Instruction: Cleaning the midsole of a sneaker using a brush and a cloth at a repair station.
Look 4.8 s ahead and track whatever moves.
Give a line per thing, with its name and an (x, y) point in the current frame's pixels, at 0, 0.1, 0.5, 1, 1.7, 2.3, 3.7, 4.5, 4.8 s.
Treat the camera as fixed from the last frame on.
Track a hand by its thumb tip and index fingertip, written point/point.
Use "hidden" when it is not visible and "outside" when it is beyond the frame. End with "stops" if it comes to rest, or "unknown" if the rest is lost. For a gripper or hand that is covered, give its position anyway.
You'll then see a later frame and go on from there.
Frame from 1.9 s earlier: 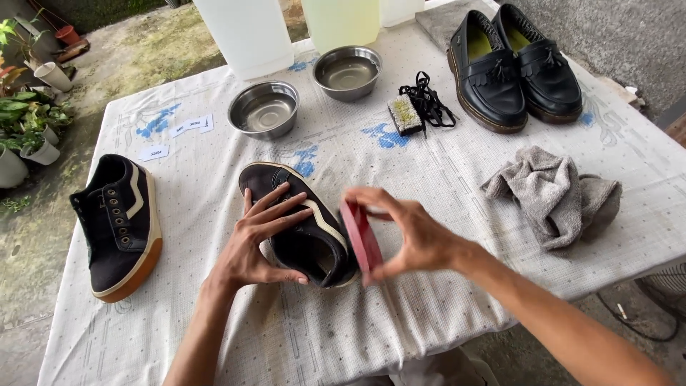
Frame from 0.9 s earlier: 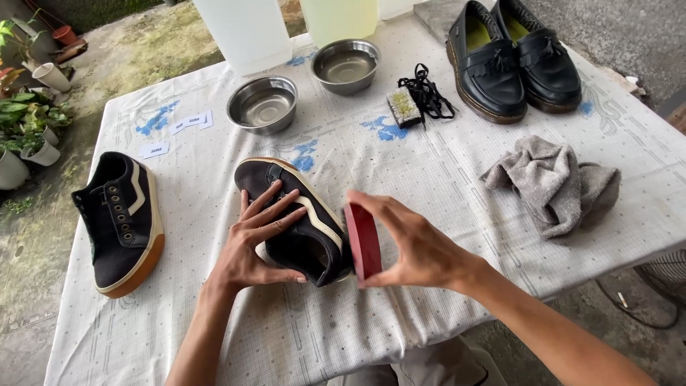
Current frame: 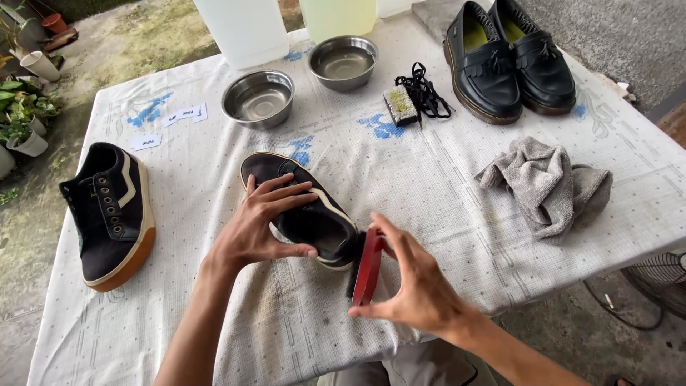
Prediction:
black sneaker with white stripe: (301, 210) (303, 212) (300, 204) (301, 201) (303, 200) (313, 177) stops
red wooden shoe brush: (366, 267) (379, 240) (382, 222) (367, 231) (388, 212) (403, 173) (397, 155) (403, 138) (404, 137)
left hand: (315, 257)/(318, 195) (318, 253)/(318, 193) (327, 236)/(310, 182) (333, 227)/(310, 187) (315, 223)/(330, 190) (336, 186)/(351, 150) (338, 179)/(350, 138) (338, 180)/(349, 141) (335, 183)/(346, 147)
right hand: (348, 318)/(377, 217) (354, 276)/(395, 196) (352, 252)/(404, 183) (336, 261)/(386, 189) (360, 234)/(398, 192) (373, 190)/(417, 158) (363, 165)/(407, 133) (370, 144)/(407, 116) (373, 146)/(406, 120)

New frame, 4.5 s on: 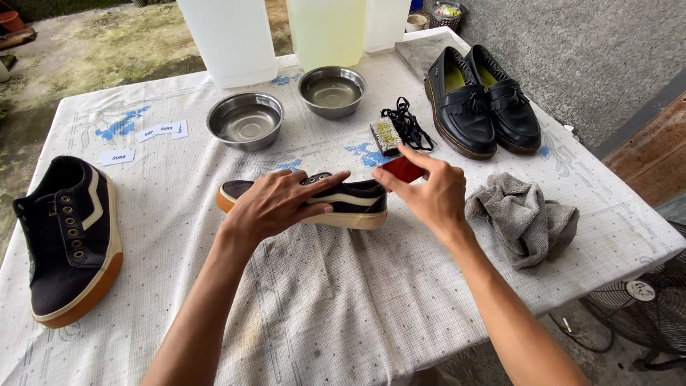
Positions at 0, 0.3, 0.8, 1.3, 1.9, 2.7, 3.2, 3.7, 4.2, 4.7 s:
black sneaker with white stripe: (307, 200) (306, 203) (309, 202) (305, 204) (306, 202) (301, 220) (297, 224) (301, 234) (301, 235) (293, 242)
red wooden shoe brush: (400, 172) (402, 171) (382, 193) (385, 186) (398, 181) (380, 212) (371, 235) (384, 217) (403, 197) (382, 258)
left hand: (333, 209)/(344, 171) (330, 212)/(341, 176) (330, 213)/(340, 179) (330, 213)/(339, 177) (331, 212)/(339, 176) (318, 242)/(326, 203) (307, 256)/(319, 222) (308, 274)/(316, 237) (313, 276)/(306, 241) (292, 276)/(259, 238)
right hand: (370, 177)/(402, 150) (373, 179)/(402, 154) (347, 216)/(376, 171) (342, 196)/(386, 171) (366, 184)/(402, 165) (354, 246)/(375, 194) (353, 276)/(365, 221) (362, 247)/(379, 198) (386, 236)/(392, 198) (371, 301)/(360, 289)

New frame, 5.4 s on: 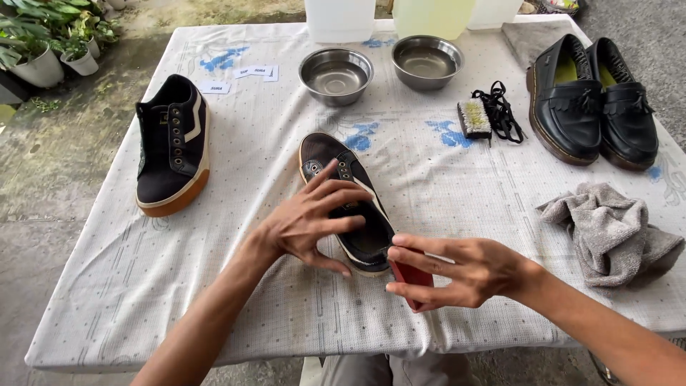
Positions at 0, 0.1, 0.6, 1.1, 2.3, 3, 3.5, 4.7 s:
black sneaker with white stripe: (347, 206) (346, 206) (339, 198) (340, 199) (302, 185) (296, 185) (295, 182) (274, 173)
red wooden shoe brush: (412, 278) (398, 271) (395, 217) (398, 144) (359, 200) (332, 185) (347, 183) (329, 120)
left hand: (356, 278)/(361, 225) (358, 271)/(347, 234) (345, 238)/(335, 211) (326, 227)/(317, 200) (325, 245)/(287, 154) (306, 234)/(284, 154) (302, 230)/(288, 151) (268, 227)/(258, 143)
right hand: (407, 312)/(390, 291) (391, 296)/(380, 290) (383, 265)/(373, 212) (381, 199)/(383, 125) (321, 221)/(325, 181) (332, 246)/(311, 126) (340, 260)/(330, 160) (316, 172)/(309, 104)

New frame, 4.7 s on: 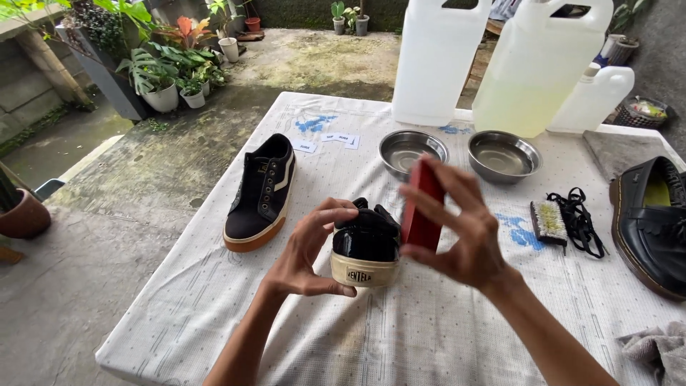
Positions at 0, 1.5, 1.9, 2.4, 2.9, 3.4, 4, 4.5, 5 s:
black sneaker with white stripe: (364, 244) (365, 256) (368, 262) (385, 266) (400, 274) (388, 272) (400, 275) (404, 276) (400, 270)
red wooden shoe brush: (422, 208) (408, 282) (406, 282) (416, 274) (446, 226) (419, 261) (442, 252) (485, 228) (474, 251)
left hand: (349, 293)/(356, 215) (361, 309)/(375, 225) (373, 315)/(376, 207) (410, 328)/(405, 223) (422, 338)/(402, 214) (420, 334)/(394, 208) (423, 339)/(398, 212) (422, 338)/(398, 217) (397, 324)/(401, 248)
right hand: (399, 251)/(408, 191) (393, 362)/(378, 280) (382, 358)/(371, 279) (384, 321)/(385, 257) (411, 262)/(420, 203) (384, 303)/(393, 239) (411, 286)/(411, 227) (449, 270)/(458, 207) (451, 313)/(457, 228)

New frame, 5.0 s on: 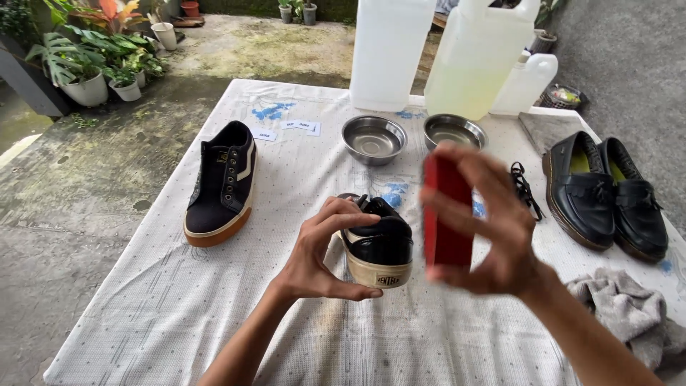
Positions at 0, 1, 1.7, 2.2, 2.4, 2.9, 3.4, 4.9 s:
black sneaker with white stripe: (376, 242) (344, 226) (327, 220) (330, 228) (340, 223) (343, 228) (339, 235) (347, 253)
red wooden shoe brush: (446, 214) (391, 187) (386, 205) (388, 199) (420, 148) (427, 172) (368, 226) (261, 276)
left hand: (377, 294)/(376, 221) (336, 271)/(338, 194) (312, 263)/(322, 188) (317, 275)/(318, 205) (319, 274)/(318, 200) (325, 276)/(336, 202) (335, 281)/(348, 212) (375, 307)/(352, 179)
right hand: (429, 274)/(429, 195) (364, 234)/(371, 179) (370, 281)/(366, 219) (361, 277)/(355, 218) (390, 212)/(392, 157) (396, 255)/(396, 192) (384, 316)/(372, 256) (362, 290)/(347, 224)

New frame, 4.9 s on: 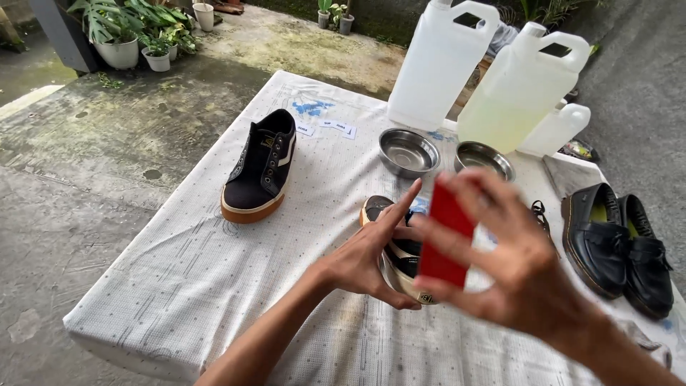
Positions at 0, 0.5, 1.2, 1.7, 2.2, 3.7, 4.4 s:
black sneaker with white stripe: (399, 250) (425, 265) (444, 261) (432, 242) (426, 252) (400, 243) (415, 249)
red wooden shoe brush: (447, 233) (558, 222) (495, 316) stops
gray cloth: (641, 345) (641, 345) (641, 345) (629, 349) (541, 273) (487, 237) (544, 239)
left hand: (417, 306)/(416, 181) (432, 327)/(446, 216) (447, 315)/(469, 231) (421, 290)/(444, 214) (424, 305)/(443, 238) (408, 316)/(416, 240) (425, 300)/(432, 193)
right hand: (417, 286)/(421, 220) (556, 230)/(532, 191) (478, 348)/(504, 294) (599, 367)/(606, 337) (552, 298)/(551, 278) (418, 357)/(415, 299) (500, 286)/(489, 279)

